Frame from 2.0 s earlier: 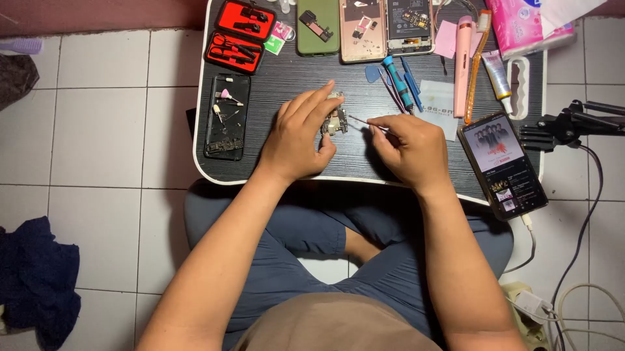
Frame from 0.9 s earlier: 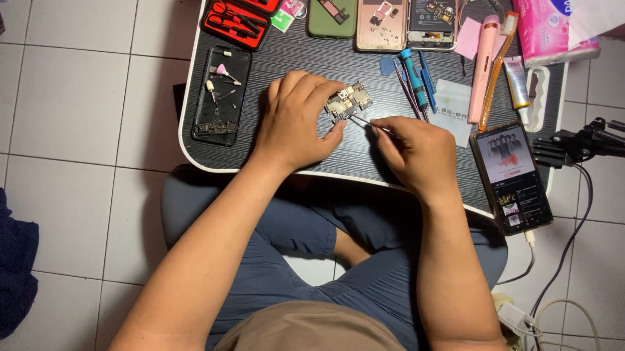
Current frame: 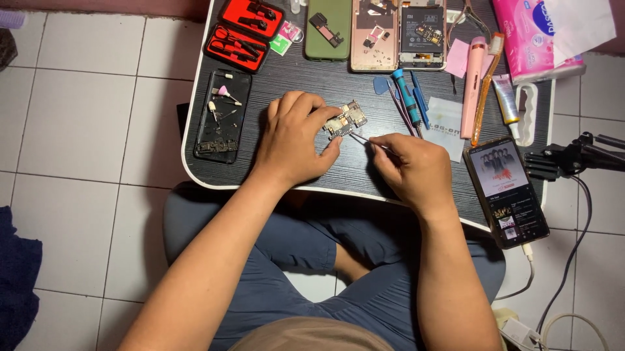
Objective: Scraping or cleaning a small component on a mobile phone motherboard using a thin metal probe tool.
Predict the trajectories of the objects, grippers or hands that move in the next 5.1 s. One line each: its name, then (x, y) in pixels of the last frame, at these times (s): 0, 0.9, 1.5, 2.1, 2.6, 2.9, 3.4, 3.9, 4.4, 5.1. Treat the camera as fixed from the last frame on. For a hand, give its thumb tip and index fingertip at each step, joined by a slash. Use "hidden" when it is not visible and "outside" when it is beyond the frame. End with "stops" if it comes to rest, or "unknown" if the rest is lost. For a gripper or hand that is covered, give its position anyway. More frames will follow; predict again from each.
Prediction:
left hand: (338, 139)/(338, 114) (338, 142)/(337, 116) (330, 144)/(348, 103) stops

